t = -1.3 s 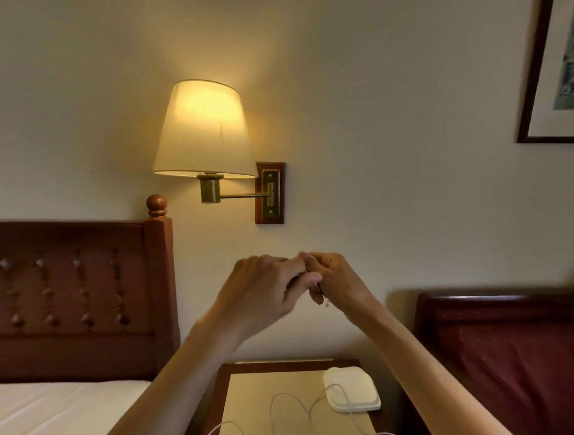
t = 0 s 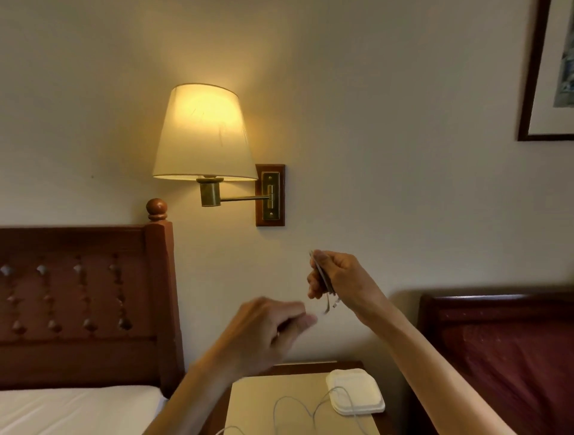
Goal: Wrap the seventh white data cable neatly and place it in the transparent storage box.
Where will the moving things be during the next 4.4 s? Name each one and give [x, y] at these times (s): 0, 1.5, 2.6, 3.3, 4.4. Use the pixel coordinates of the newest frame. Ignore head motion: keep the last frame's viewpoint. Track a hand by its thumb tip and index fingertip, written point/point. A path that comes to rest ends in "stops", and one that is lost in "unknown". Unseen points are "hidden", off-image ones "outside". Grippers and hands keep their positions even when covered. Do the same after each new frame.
white data cable: [326, 283] [300, 292] [298, 285] [304, 276] [279, 289]
left hand: [315, 317]/[295, 335] [280, 282]/[302, 291] [316, 304]/[304, 283] [297, 319]/[314, 341] [263, 262]/[269, 285]
right hand: [317, 249]/[310, 274] [316, 267]/[312, 280] [315, 247]/[312, 273] [315, 238]/[316, 264] [303, 289]/[298, 288]

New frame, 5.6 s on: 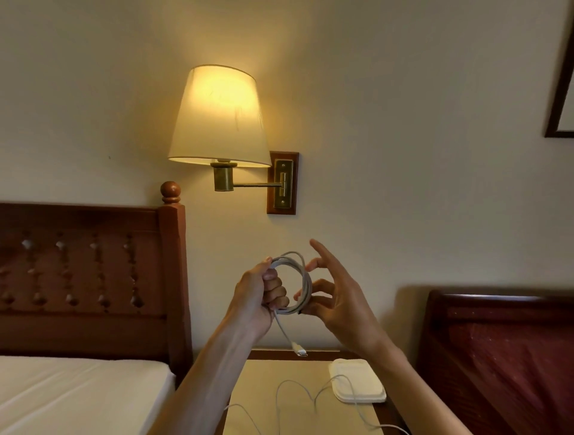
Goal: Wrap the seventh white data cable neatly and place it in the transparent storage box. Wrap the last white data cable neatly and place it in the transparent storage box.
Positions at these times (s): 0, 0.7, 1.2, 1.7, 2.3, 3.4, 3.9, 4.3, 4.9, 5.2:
white data cable: [290, 284] [289, 284] [294, 305] [280, 343] outside outside outside hidden hidden hidden
white data cable: [315, 400] [315, 400] [315, 400] [315, 400] [315, 400] [307, 400] [299, 374] [298, 365] [326, 308] [332, 332]
left hand: [270, 260]/[268, 277] [264, 270]/[265, 292] [273, 284]/[271, 306] [243, 319]/[273, 341] outside outside outside/[193, 432] [241, 325]/[251, 318] [295, 243]/[302, 249] [310, 272]/[311, 257]
right hand: [301, 303]/[310, 243] [331, 303]/[321, 297] [311, 308]/[297, 305] [299, 337]/[286, 338] outside [252, 421]/[255, 412] [257, 374]/[255, 378] [284, 297]/[282, 303] [342, 262]/[331, 273] [351, 261]/[347, 256]

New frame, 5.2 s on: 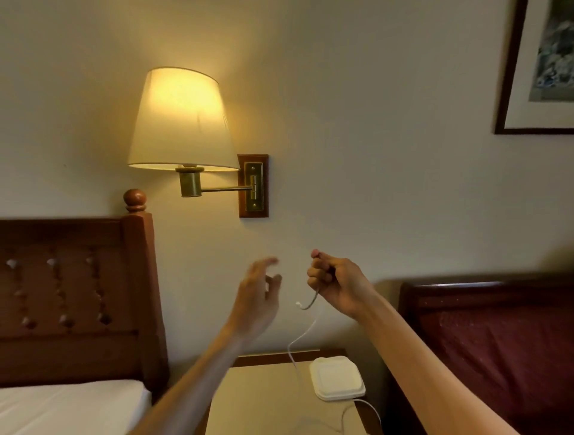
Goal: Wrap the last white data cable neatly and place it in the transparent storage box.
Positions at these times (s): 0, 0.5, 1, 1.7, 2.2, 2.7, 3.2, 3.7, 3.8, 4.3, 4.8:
white data cable: [305, 332] [308, 337] [336, 332] [328, 300] [308, 268] [299, 255] [284, 266] [264, 273] [262, 277] [208, 256] [247, 335]
left hand: [279, 274]/[280, 259] [273, 276]/[279, 289] [197, 255]/[208, 250] [270, 263]/[273, 242] [214, 282]/[219, 273] [232, 239]/[240, 240] [269, 278]/[282, 267] [224, 281]/[225, 258] [252, 277]/[251, 243] [197, 258]/[202, 256] [278, 272]/[288, 271]
right hand: [319, 260]/[314, 256] [318, 260]/[324, 265] [309, 280]/[308, 303] [288, 250]/[290, 266] [325, 268]/[326, 285] [319, 257]/[321, 274] [284, 259]/[285, 266] [330, 269]/[328, 282] [311, 262]/[309, 275] [328, 278]/[327, 296] [301, 261]/[299, 286]

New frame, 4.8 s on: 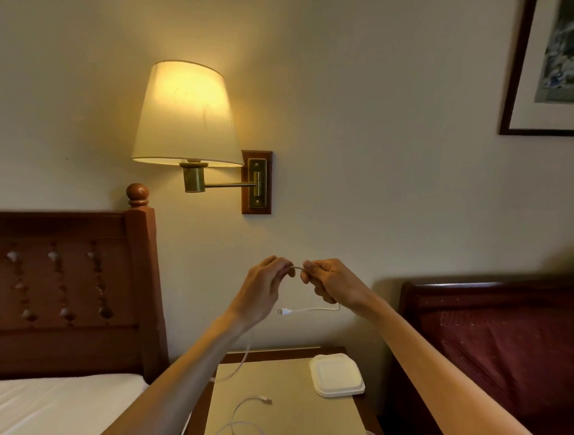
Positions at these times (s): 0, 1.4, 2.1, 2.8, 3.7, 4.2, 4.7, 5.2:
white data cable: [251, 332] [299, 257] [301, 247] [301, 251] [296, 267] [289, 267] [314, 223] [296, 248]
left hand: [283, 270]/[293, 269] [304, 236]/[298, 243] [273, 261]/[276, 280] [305, 256]/[297, 266] [298, 240]/[292, 244] [286, 229]/[294, 255] [277, 289]/[276, 311] [296, 249]/[287, 259]
right hand: [306, 258]/[304, 283] [315, 232]/[300, 250] [326, 223]/[327, 230] [309, 226]/[302, 247] [307, 238]/[298, 263] [303, 234]/[301, 249] [337, 192]/[331, 203] [301, 234]/[300, 258]

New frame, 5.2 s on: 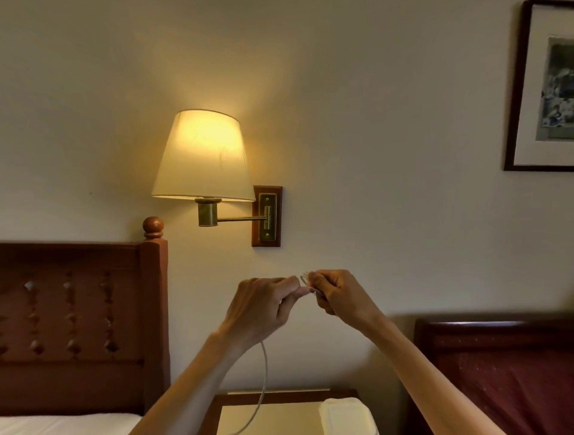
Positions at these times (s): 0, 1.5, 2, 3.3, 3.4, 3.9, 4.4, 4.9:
white data cable: [307, 287] [296, 307] [292, 315] [279, 313] [278, 311] [276, 312] [288, 315] [311, 293]
left hand: [307, 289]/[297, 297] [307, 295]/[290, 278] [289, 282]/[291, 306] [262, 277]/[270, 306] [263, 275]/[268, 302] [264, 276]/[260, 300] [278, 280]/[289, 308] [238, 331]/[242, 348]
right hand: [311, 272]/[311, 297] [294, 279]/[288, 307] [295, 277]/[293, 303] [288, 302]/[292, 296] [289, 299]/[293, 294] [294, 327]/[293, 301] [302, 285]/[297, 304] [325, 271]/[324, 275]

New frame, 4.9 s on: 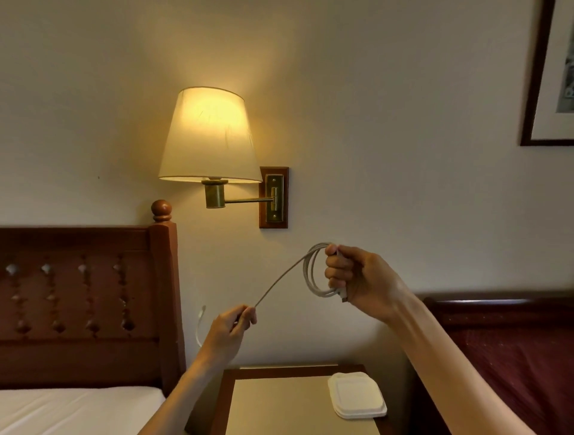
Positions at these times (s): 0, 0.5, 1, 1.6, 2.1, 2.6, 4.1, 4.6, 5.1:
white data cable: [321, 270] [308, 280] [312, 301] [300, 296] [301, 287] [301, 278] [286, 286] [287, 296] [287, 312]
left hand: [250, 308]/[254, 324] [314, 303]/[309, 309] [270, 290]/[275, 300] [282, 290]/[293, 293] [287, 294]/[300, 309] [280, 312]/[305, 364] [260, 267]/[264, 290] [261, 279]/[265, 298] [267, 294]/[268, 311]
right hand: [335, 248]/[334, 251] [306, 280]/[301, 296] [322, 270]/[321, 288] [315, 274]/[316, 284] [317, 262]/[308, 277] [314, 252]/[308, 269] [301, 304]/[292, 303] [302, 304]/[290, 304] [306, 306]/[290, 311]

